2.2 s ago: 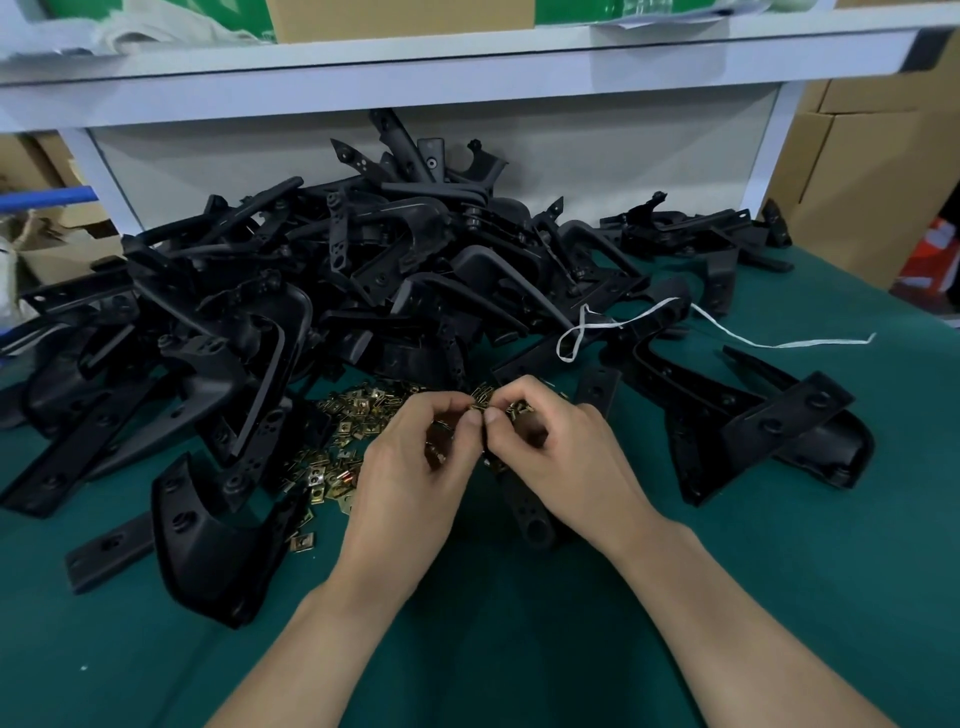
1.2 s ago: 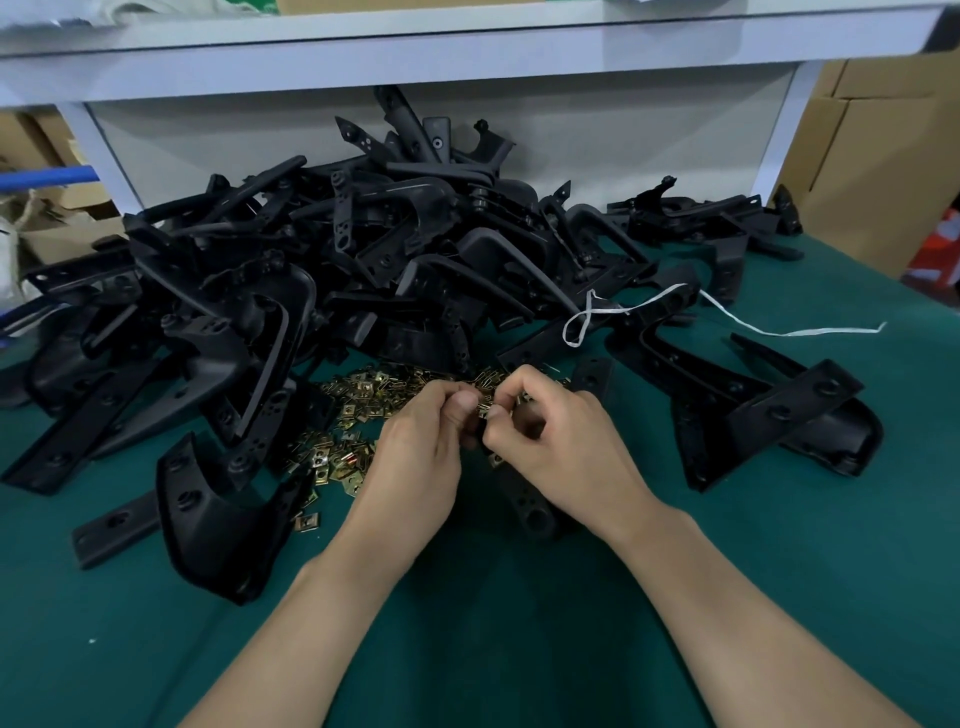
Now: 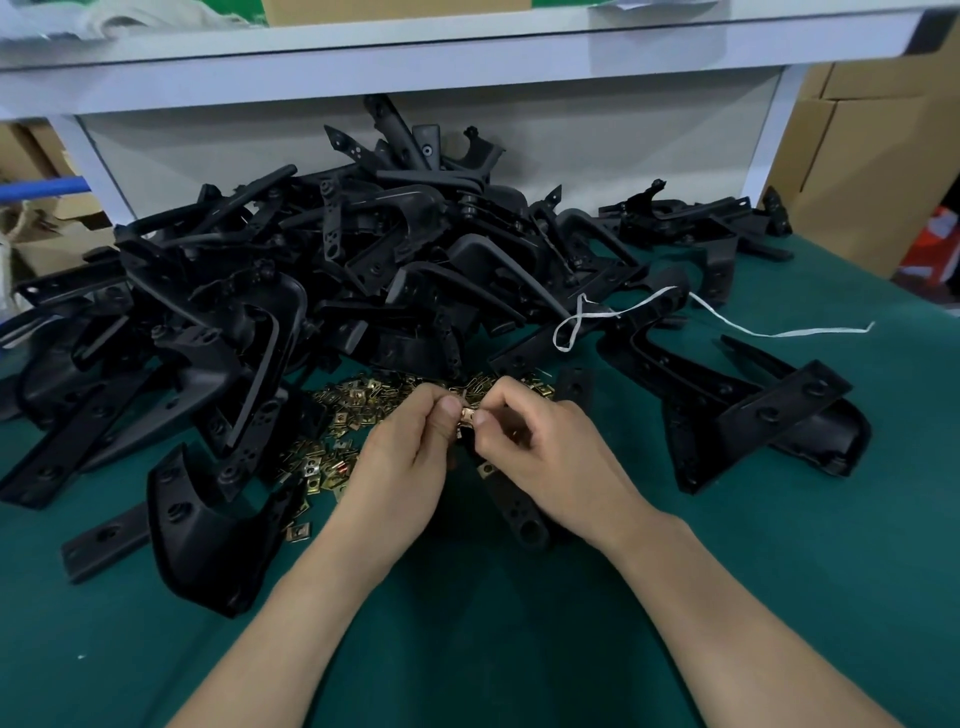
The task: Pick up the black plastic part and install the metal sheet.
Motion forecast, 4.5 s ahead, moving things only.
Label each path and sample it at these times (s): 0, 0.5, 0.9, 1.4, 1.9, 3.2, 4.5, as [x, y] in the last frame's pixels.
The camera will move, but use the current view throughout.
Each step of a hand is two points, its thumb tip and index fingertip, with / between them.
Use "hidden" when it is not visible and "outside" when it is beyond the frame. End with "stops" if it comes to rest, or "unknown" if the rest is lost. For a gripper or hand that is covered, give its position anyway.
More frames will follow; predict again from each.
black plastic bracket: [516, 510] [516, 510] [516, 510] [516, 510] [516, 510] [546, 435] [547, 439]
small brass metal clip: [468, 416] [467, 413] [468, 424] [463, 427] [440, 418] [526, 434] [526, 452]
left hand: [453, 398]/[468, 429] [452, 404]/[475, 429] [452, 402]/[471, 417] [449, 405]/[472, 429] [428, 392]/[452, 403] [511, 436]/[530, 407] [515, 446]/[543, 470]
right hand: [472, 419]/[488, 434] [475, 414]/[483, 416] [474, 417]/[486, 425] [469, 422]/[484, 431] [494, 400]/[472, 420] [586, 340]/[531, 354] [583, 341]/[527, 357]

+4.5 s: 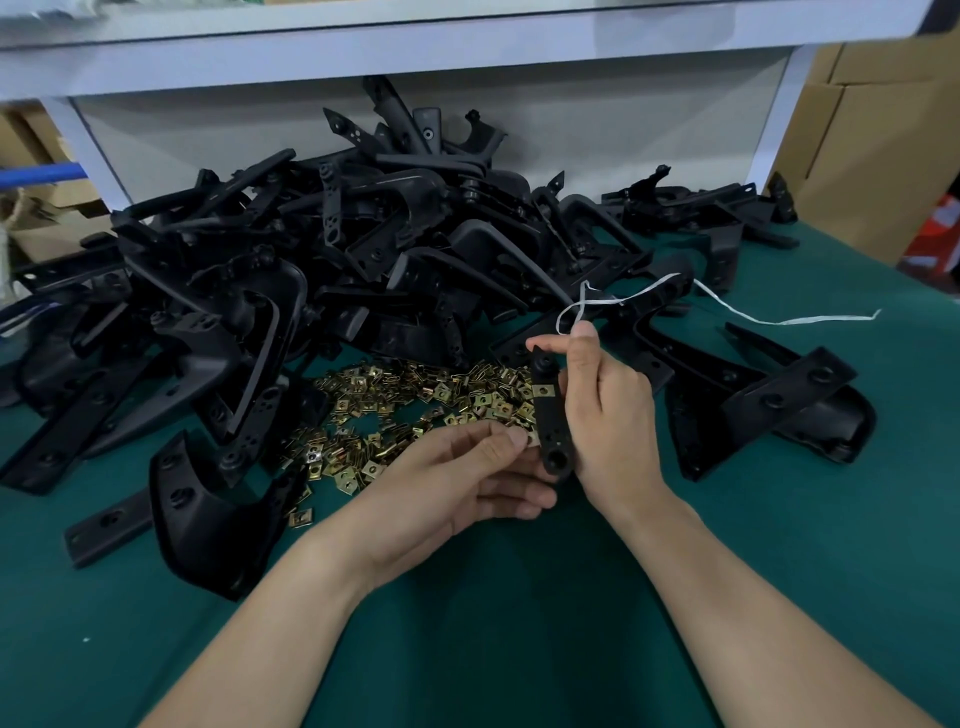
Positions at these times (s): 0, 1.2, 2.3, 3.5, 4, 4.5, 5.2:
black plastic bracket: [552, 423] [546, 430] [539, 433] [540, 428] [536, 430] [533, 435] [527, 439]
small brass metal clip: [530, 438] [530, 448] hidden [531, 451] [527, 454] [529, 459] [534, 464]
left hand: [519, 432]/[547, 457] [526, 444]/[539, 470] [530, 446]/[538, 475] [519, 440]/[553, 455] [512, 447]/[540, 473] [512, 451]/[540, 476] [520, 456]/[535, 483]
right hand: [588, 326]/[530, 344] [574, 332]/[523, 346] [560, 339]/[516, 344] [568, 335]/[514, 346] [569, 339]/[519, 344] [561, 342]/[509, 347] [555, 346]/[503, 348]

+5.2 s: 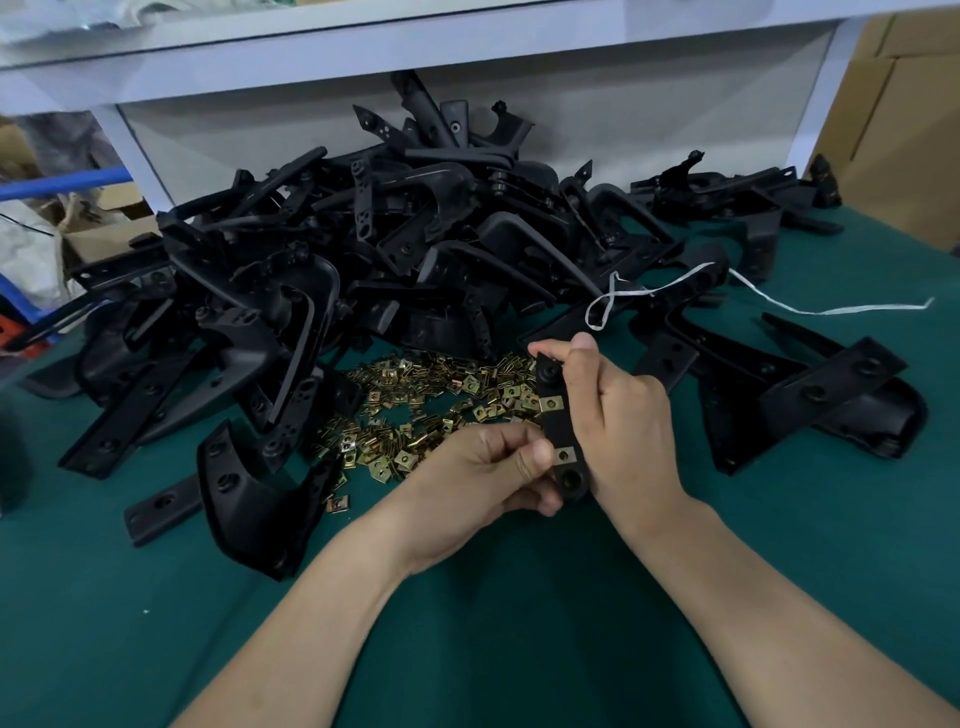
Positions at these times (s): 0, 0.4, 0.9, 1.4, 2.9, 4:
black plastic bracket: [559, 429] [561, 426] [569, 419] [555, 424] [474, 469] [475, 479]
small brass metal clip: [564, 455] [565, 453] [568, 449] [556, 451] [491, 392] [486, 399]
left hand: [550, 447]/[565, 474] [553, 444]/[553, 466] [549, 445]/[573, 459] [545, 440]/[568, 438] [412, 338]/[442, 386] [399, 364]/[441, 398]
right hand: [586, 337]/[532, 340] [595, 335]/[543, 328] [610, 327]/[566, 311] [591, 336]/[548, 322] [473, 413]/[479, 385] [466, 419]/[482, 388]

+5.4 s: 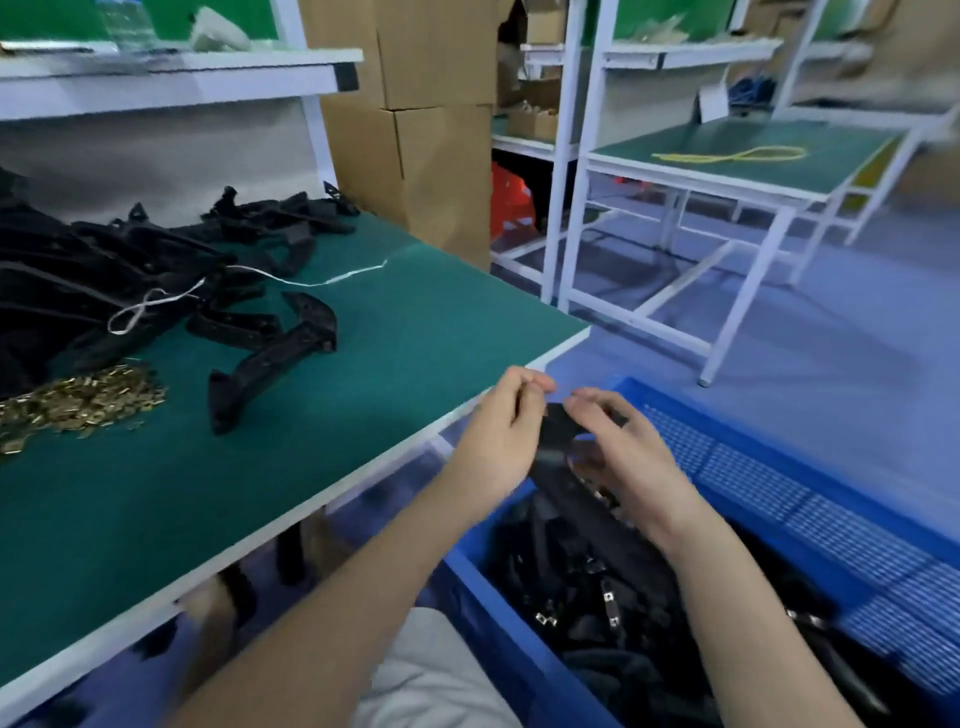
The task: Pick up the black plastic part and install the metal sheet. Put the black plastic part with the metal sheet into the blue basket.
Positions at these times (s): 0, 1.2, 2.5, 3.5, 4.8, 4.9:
black plastic bracket: [262, 368] [262, 368] [130, 395] [99, 405] [117, 402] [118, 404]
left hand: [531, 384]/[549, 388] [116, 485]/[111, 457] [21, 422]/[24, 416] [40, 414]/[8, 404] [0, 417]/[12, 416] outside/[4, 409]
right hand: [564, 401]/[564, 398] [128, 452]/[134, 424] [149, 370]/[115, 360] [74, 348]/[53, 383] [77, 347]/[86, 379] [76, 351]/[90, 384]

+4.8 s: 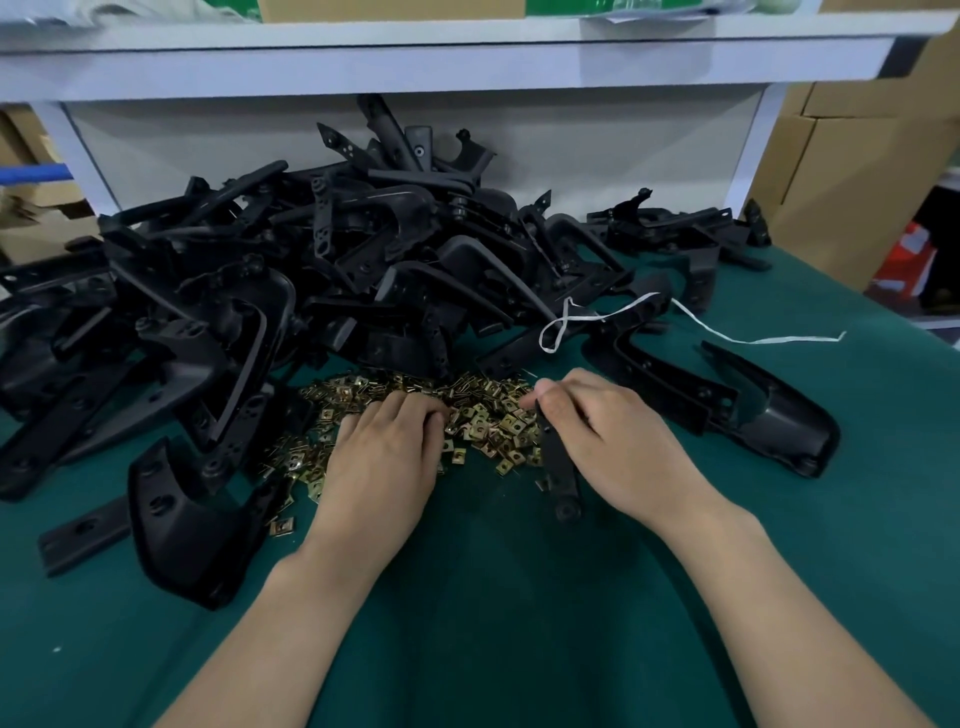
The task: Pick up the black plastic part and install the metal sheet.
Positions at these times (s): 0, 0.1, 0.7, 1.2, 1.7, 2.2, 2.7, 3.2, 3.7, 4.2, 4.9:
small brass metal clip: hidden hidden [495, 429] [506, 424] [511, 433] [519, 441] stops
left hand: [436, 419]/[438, 415] [433, 413]/[436, 405] [492, 430]/[497, 431] [501, 438]/[521, 407] [513, 444]/[533, 416] [520, 453]/[528, 429] [519, 454]/[527, 434] [516, 441]/[532, 445] [509, 434]/[528, 457] [513, 449]/[525, 431] [513, 447]/[528, 430]
right hand: [548, 380]/[518, 406] [543, 383]/[518, 411] [550, 397]/[550, 439] [549, 396]/[546, 438] [549, 395]/[545, 436] [553, 389]/[539, 434] [557, 388]/[538, 429] stops

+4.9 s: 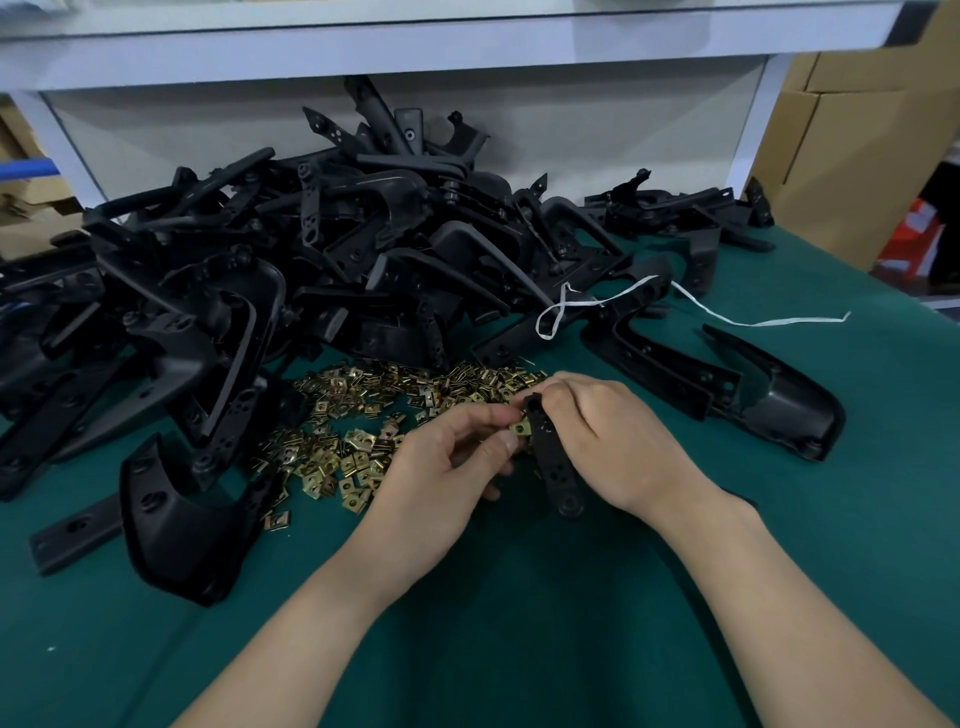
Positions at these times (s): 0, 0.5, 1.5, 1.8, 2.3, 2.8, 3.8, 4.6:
small brass metal clip: [521, 429] [525, 430] [532, 429] [532, 432] [534, 434] [531, 434] [540, 418] [536, 421]
left hand: [510, 436]/[524, 418] [513, 439]/[525, 424] [513, 427]/[532, 446] [516, 428]/[531, 451] [517, 428]/[534, 456] [513, 429]/[534, 458] [456, 407]/[447, 396] [451, 433]/[437, 422]
right hand: [553, 376]/[531, 416] [552, 378]/[527, 419] [549, 376]/[508, 405] [545, 378]/[500, 405] [550, 358]/[502, 394] [542, 363]/[534, 416] [562, 349]/[532, 395] [557, 351]/[538, 403]

